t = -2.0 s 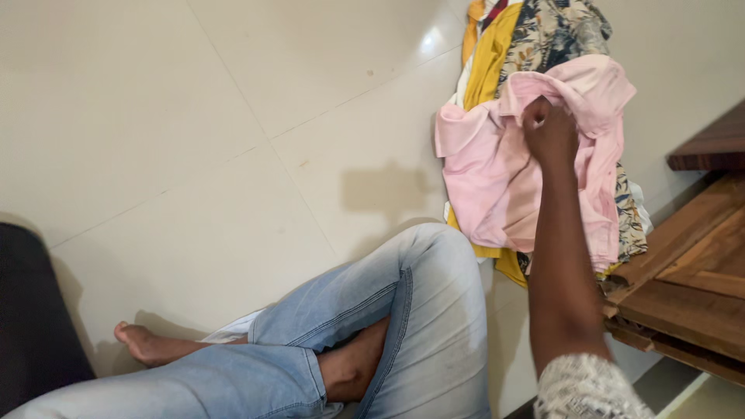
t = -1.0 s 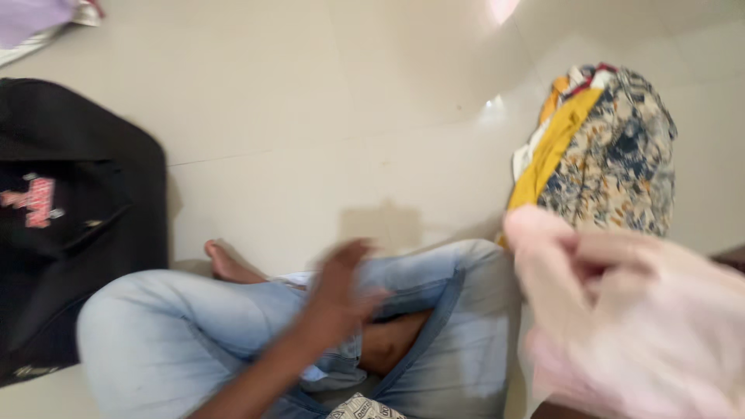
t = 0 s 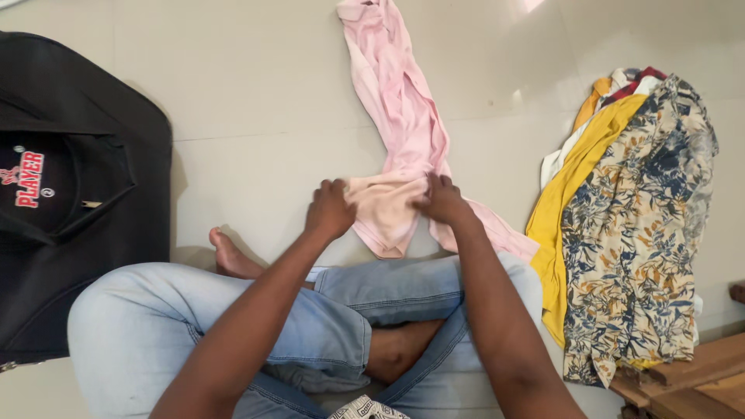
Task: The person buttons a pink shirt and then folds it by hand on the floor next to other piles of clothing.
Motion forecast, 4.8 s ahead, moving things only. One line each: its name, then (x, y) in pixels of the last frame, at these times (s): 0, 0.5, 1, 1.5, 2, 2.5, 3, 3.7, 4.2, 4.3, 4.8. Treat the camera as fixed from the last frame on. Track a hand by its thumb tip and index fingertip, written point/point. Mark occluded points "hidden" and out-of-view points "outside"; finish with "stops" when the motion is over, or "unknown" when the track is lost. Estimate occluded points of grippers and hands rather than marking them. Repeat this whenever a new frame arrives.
pink long-sleeved shirt: (404, 128) (397, 121) (369, 114) (362, 109) (371, 105) (383, 101) (386, 92) (382, 100) (359, 118) (360, 116) (343, 115)
left hand: (355, 208)/(341, 186) (369, 208)/(372, 179) (349, 172)/(316, 155) (317, 148)/(303, 151) (351, 166)/(343, 153) (267, 136)/(260, 133) (316, 159)/(313, 147) (328, 183)/(327, 149) (326, 146)/(313, 143) (336, 152)/(315, 133) (310, 141)/(286, 127)
right hand: (413, 198)/(434, 166) (407, 202)/(428, 169) (374, 207)/(378, 192) (348, 226)/(342, 218) (413, 153)/(405, 141) (473, 138)/(464, 131) (464, 127)/(452, 115) (471, 122)/(456, 111) (396, 162)/(409, 156) (393, 165)/(413, 156) (473, 143)/(479, 134)

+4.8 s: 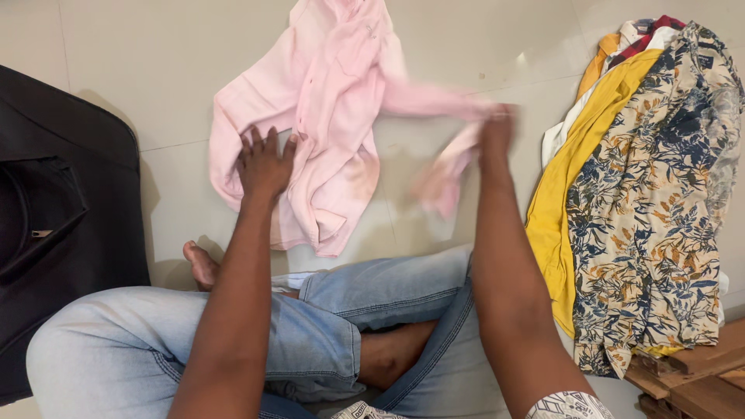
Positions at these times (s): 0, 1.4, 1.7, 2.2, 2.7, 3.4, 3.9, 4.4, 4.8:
pink long-sleeved shirt: (329, 111) (361, 96) (363, 95) (378, 112) (382, 112) (366, 119) (363, 125) (370, 121) (380, 108)
left hand: (296, 141)/(271, 128) (247, 121)/(234, 102) (294, 128)/(269, 119) (303, 154)/(306, 154) (329, 155)/(317, 161) (274, 140)/(272, 144) (297, 213)/(285, 216) (342, 159)/(329, 130) (390, 91)/(372, 62)
right hand: (469, 129)/(476, 119) (451, 128)/(449, 121) (431, 130)/(459, 121) (453, 169)/(451, 164) (463, 180)/(471, 165) (480, 160)/(481, 155) (461, 166)/(472, 155) (433, 169)/(448, 166) (444, 151)/(457, 151)

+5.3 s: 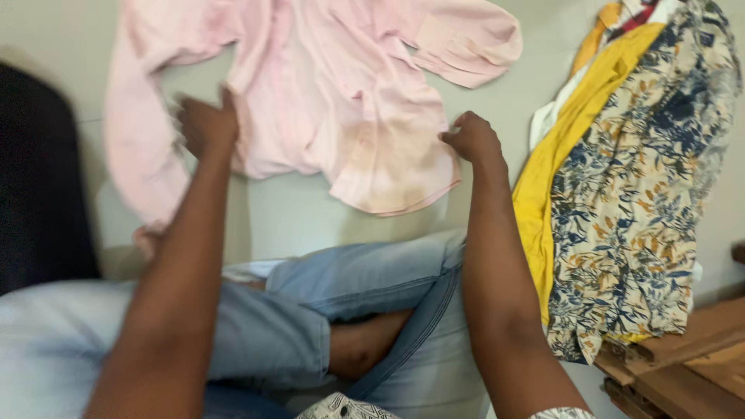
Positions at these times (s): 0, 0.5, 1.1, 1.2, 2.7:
pink long-sleeved shirt: (326, 70) (338, 79) (338, 91) (341, 99) (337, 106)
left hand: (237, 90)/(185, 98) (291, 185)/(288, 173) (234, 168)/(217, 159) (253, 193)/(224, 182) (332, 201)/(317, 202)
right hand: (439, 142)/(460, 131) (447, 147)/(454, 141) (475, 141)/(481, 132) (473, 133)/(477, 125) (392, 204)/(390, 201)

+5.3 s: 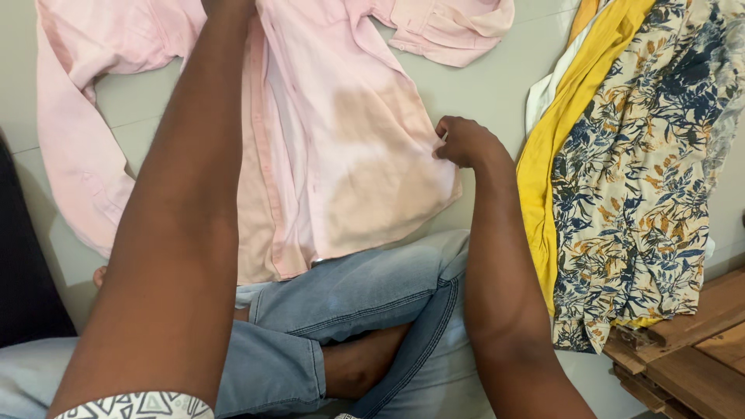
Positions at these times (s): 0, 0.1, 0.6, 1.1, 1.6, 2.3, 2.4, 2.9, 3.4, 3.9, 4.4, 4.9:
pink long-sleeved shirt: (303, 93) (301, 91) (298, 89) (290, 74) (295, 60) (327, 88) (322, 96) (298, 93) (296, 100) (304, 100) (311, 93) (301, 86)
left hand: (279, 1)/(268, 6) (290, 5)/(279, 11) (227, 61)/(190, 30) (170, 41)/(125, 9) (159, 23)/(109, 3) (220, 190)/(188, 180) (231, 189)/(189, 172) (297, 220)/(265, 198) (287, 213)/(274, 199) (302, 209)/(287, 191) (283, 223)/(244, 167) (252, 210)/(209, 165)
right hand: (436, 157)/(442, 140) (433, 158)/(444, 144) (429, 104)/(448, 86) (455, 3)/outside (471, 15)/(484, 14) (462, 152)/(481, 135) (436, 152)/(449, 137) (335, 218)/(335, 186) (335, 238)/(329, 222) (371, 190)/(386, 184) (386, 175)/(406, 113) (402, 151)/(436, 97)

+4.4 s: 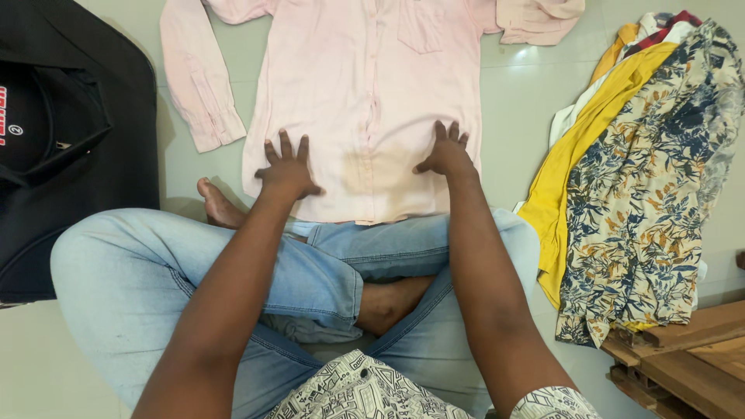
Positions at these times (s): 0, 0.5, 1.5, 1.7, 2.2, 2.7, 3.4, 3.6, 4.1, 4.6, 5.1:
pink long-sleeved shirt: (372, 84) (368, 75) (381, 60) (380, 59) (376, 65) (380, 72) (372, 78) stops
left hand: (324, 189)/(302, 135) (301, 171)/(274, 126) (319, 23)/outside (329, 44)/(307, 10) (360, 164)/(356, 150) (378, 176)/(366, 167) (349, 206)/(350, 188) (345, 209)/(343, 194) (340, 205)/(340, 202) (276, 151)/(257, 135) (261, 151)/(252, 153)
right hand: (417, 169)/(444, 121) (435, 151)/(471, 111) (412, 132)/(435, 102) (414, 130)/(435, 102) (388, 169)/(392, 169) (390, 206)/(394, 198) (482, 143)/(490, 151) (485, 143)/(489, 143) (490, 137)/(499, 131) (486, 132)/(510, 118) (490, 131)/(499, 130)

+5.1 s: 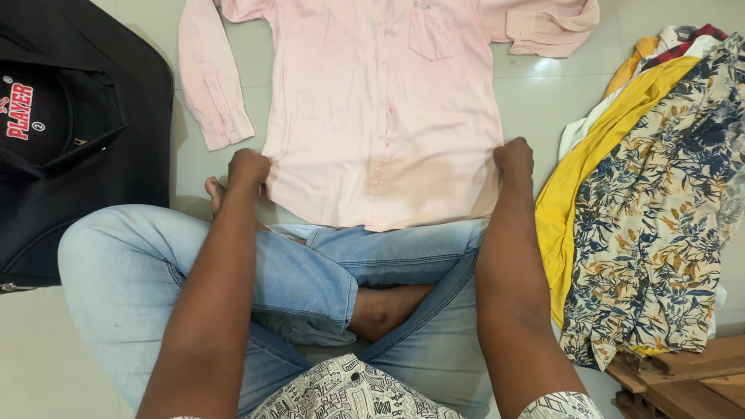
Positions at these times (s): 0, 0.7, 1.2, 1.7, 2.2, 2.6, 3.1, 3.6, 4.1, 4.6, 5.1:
left hand: (269, 161)/(261, 163) (285, 143)/(268, 146) (267, 144)/(258, 143) (352, 157)/(350, 156) (393, 179)/(390, 174) (387, 180)/(386, 179) (379, 175)/(377, 175) stops
right hand: (501, 150)/(510, 149) (503, 153)/(512, 155) (501, 152)/(516, 151) (432, 152)/(432, 152) (410, 166)/(409, 167) (405, 172)/(403, 175) (387, 180)/(398, 169) (398, 186)/(400, 178) (388, 184)/(393, 178) (387, 187)/(394, 187) (404, 181)/(407, 175)

